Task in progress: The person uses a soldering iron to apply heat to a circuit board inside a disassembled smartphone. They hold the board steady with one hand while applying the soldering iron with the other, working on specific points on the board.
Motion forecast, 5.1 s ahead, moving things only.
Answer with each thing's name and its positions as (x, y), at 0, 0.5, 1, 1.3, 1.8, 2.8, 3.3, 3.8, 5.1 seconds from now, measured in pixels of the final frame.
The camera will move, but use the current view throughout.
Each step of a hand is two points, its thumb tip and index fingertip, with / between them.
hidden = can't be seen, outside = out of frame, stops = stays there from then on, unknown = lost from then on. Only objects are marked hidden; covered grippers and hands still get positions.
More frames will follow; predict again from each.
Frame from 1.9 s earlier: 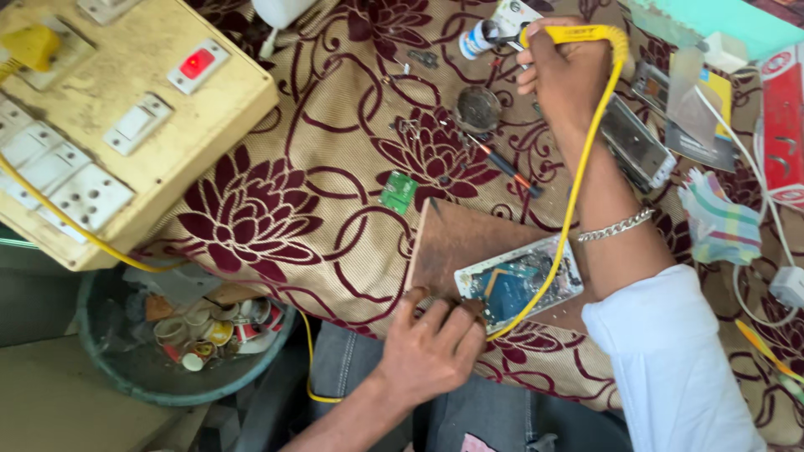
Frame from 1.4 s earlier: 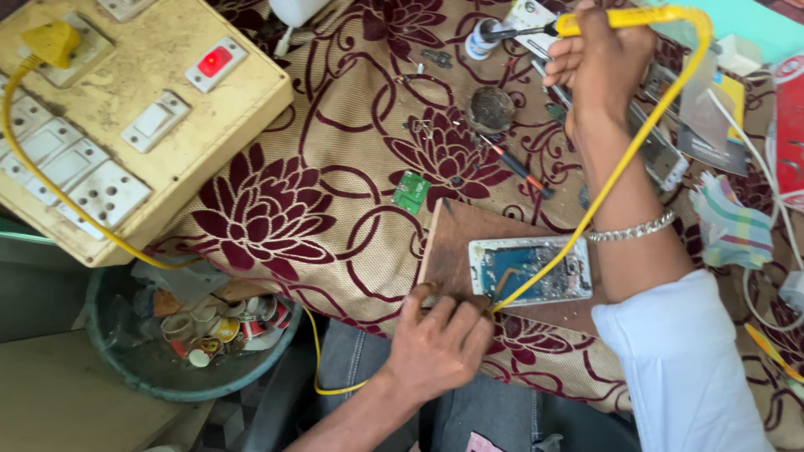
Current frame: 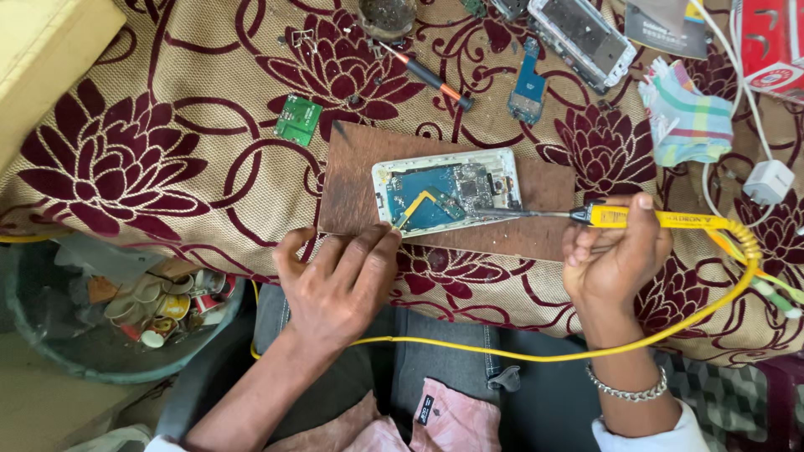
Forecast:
left hand: (384, 245)/(388, 234) (385, 247)/(392, 233) (389, 249)/(393, 240) (389, 250)/(394, 240) (395, 255)/(399, 235) (397, 254)/(401, 237) (400, 255)/(400, 234) (400, 254)/(401, 233) (399, 247)/(401, 232)
right hand: (649, 197)/(611, 207) (644, 206)/(608, 218) (633, 209)/(604, 228) (634, 203)/(604, 221) (650, 189)/(609, 212) (648, 189)/(611, 209) (649, 199)/(612, 216) (648, 201)/(617, 215) (651, 211)/(618, 224)

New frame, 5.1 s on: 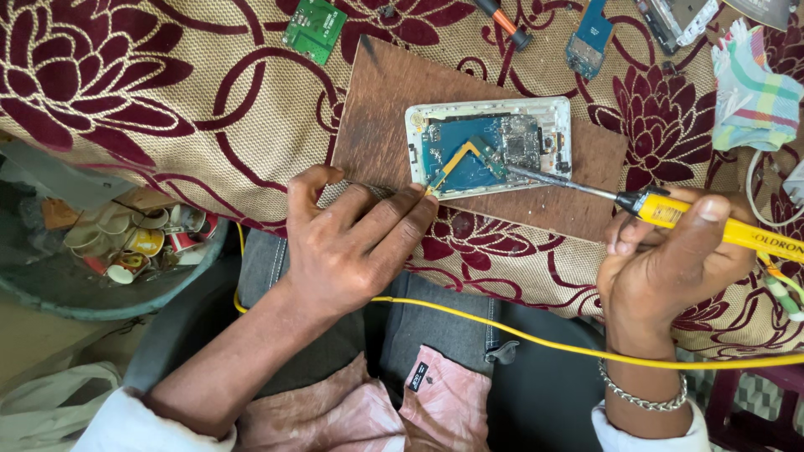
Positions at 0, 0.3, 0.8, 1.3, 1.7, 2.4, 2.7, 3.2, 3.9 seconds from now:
yellow soldering iron: (661, 211) (652, 223) (676, 226) (669, 220) (669, 222) (677, 201) (673, 195) (678, 206) (669, 211)
L-shaped orange flex cable with small green board: (469, 146) (467, 144) (470, 144) (467, 145) (480, 159) (472, 153) (472, 152) (468, 148) (464, 146)
left hand: (422, 219)/(429, 200) (418, 218)/(427, 197) (420, 220)/(426, 199) (419, 221)/(426, 196) (413, 215)/(424, 197) (420, 206)/(423, 197) (418, 210)/(425, 196) (412, 204)/(420, 198) (410, 200)/(419, 194)
right hand: (717, 208)/(665, 218) (703, 225)/(669, 229) (739, 231)/(691, 228) (729, 222)/(684, 224) (727, 225)/(683, 226) (741, 201)/(684, 206) (736, 190)/(682, 202) (738, 203)/(686, 218) (723, 209)/(681, 221)

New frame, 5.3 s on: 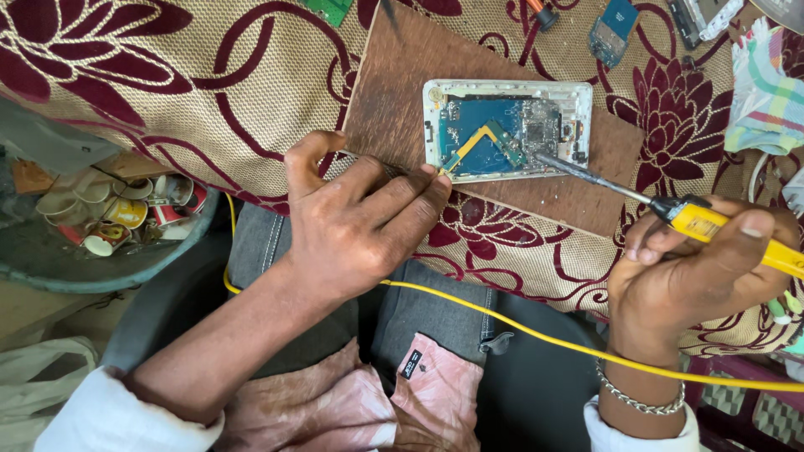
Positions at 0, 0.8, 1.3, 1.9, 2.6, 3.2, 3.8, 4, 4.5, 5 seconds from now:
L-shaped orange flex cable with small green board: (485, 129) (485, 128) (485, 127) (487, 126) (489, 136) (495, 139) (497, 141) (498, 141) (496, 135) (494, 134)
right hand: (761, 225)/(713, 224) (738, 222)/(702, 222) (737, 220)/(700, 220) (745, 218)/(701, 218) (761, 218)/(706, 223) (758, 219)/(694, 225) (749, 222)/(700, 220) (749, 227)/(703, 224) (760, 224)/(710, 223) (748, 207)/(689, 216)

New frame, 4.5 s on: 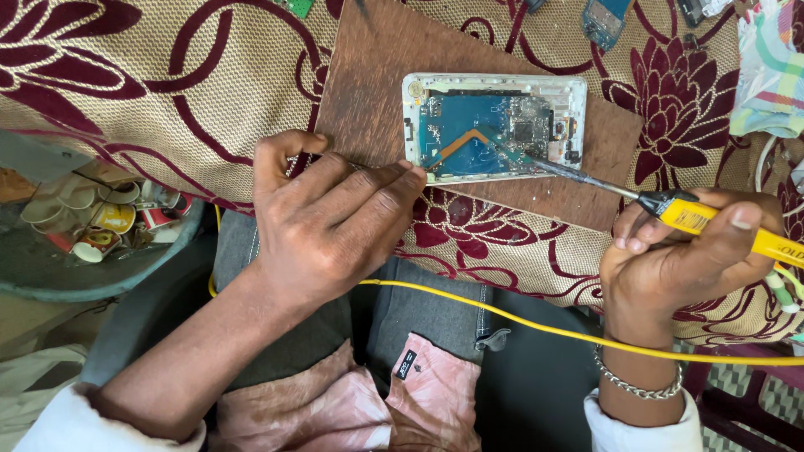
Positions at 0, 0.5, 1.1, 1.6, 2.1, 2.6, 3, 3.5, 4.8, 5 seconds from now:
yellow soldering iron: (685, 216) (680, 200) (703, 183) (695, 188) (691, 195) (690, 194) (694, 194) (700, 202) (689, 216) (690, 216)
right hand: (756, 215)/(704, 214) (744, 197)/(682, 207) (756, 186)/(709, 185) (762, 198)/(688, 190) (760, 196)/(690, 197) (758, 195)/(689, 196) (761, 197)/(692, 200) (761, 206)/(709, 208) (752, 220)/(701, 227) (755, 220)/(702, 228)

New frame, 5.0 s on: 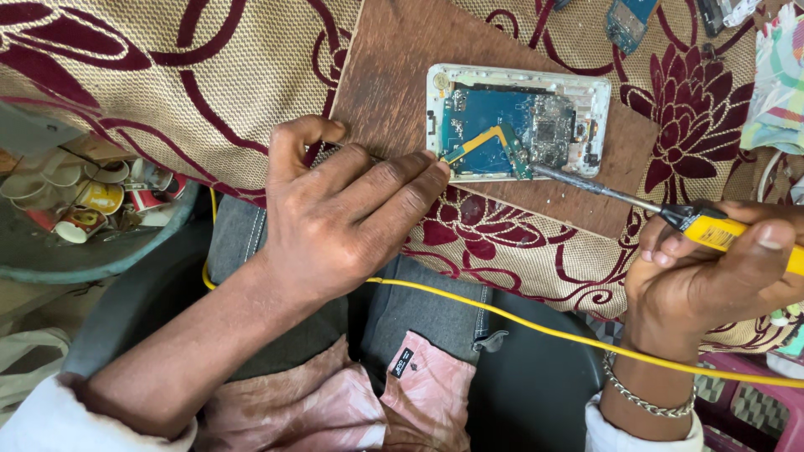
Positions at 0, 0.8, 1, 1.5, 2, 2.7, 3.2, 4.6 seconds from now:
right hand: (780, 240)/(718, 243) (783, 237)/(738, 231) (783, 241)/(729, 238) (779, 237)/(722, 234) (780, 232)/(732, 229) (793, 232)/(738, 226) (783, 235)/(727, 230) (775, 241)/(728, 230)

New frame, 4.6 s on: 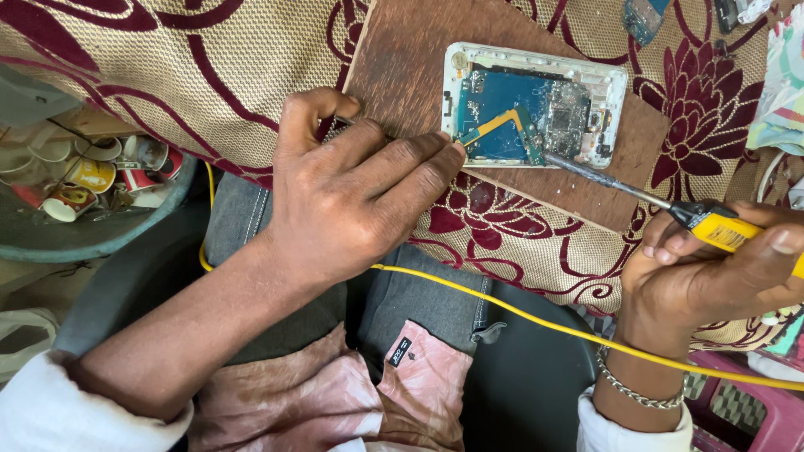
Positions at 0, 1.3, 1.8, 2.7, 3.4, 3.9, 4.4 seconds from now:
yellow soldering iron: (720, 231) (720, 232) (720, 236) (708, 232) (701, 244) (697, 234) (719, 220)
left hand: (432, 163)/(452, 147) (428, 164)/(452, 147) (428, 160)/(450, 146) (448, 165)/(454, 154) (448, 155)/(435, 171) (442, 154)/(436, 169) (442, 151)/(444, 165)
right hand: (781, 246)/(733, 235) (787, 244)/(729, 235) (788, 253)/(729, 239) (790, 240)/(730, 235) (768, 248)/(720, 245) (770, 239)/(717, 233) (783, 230)/(707, 228)

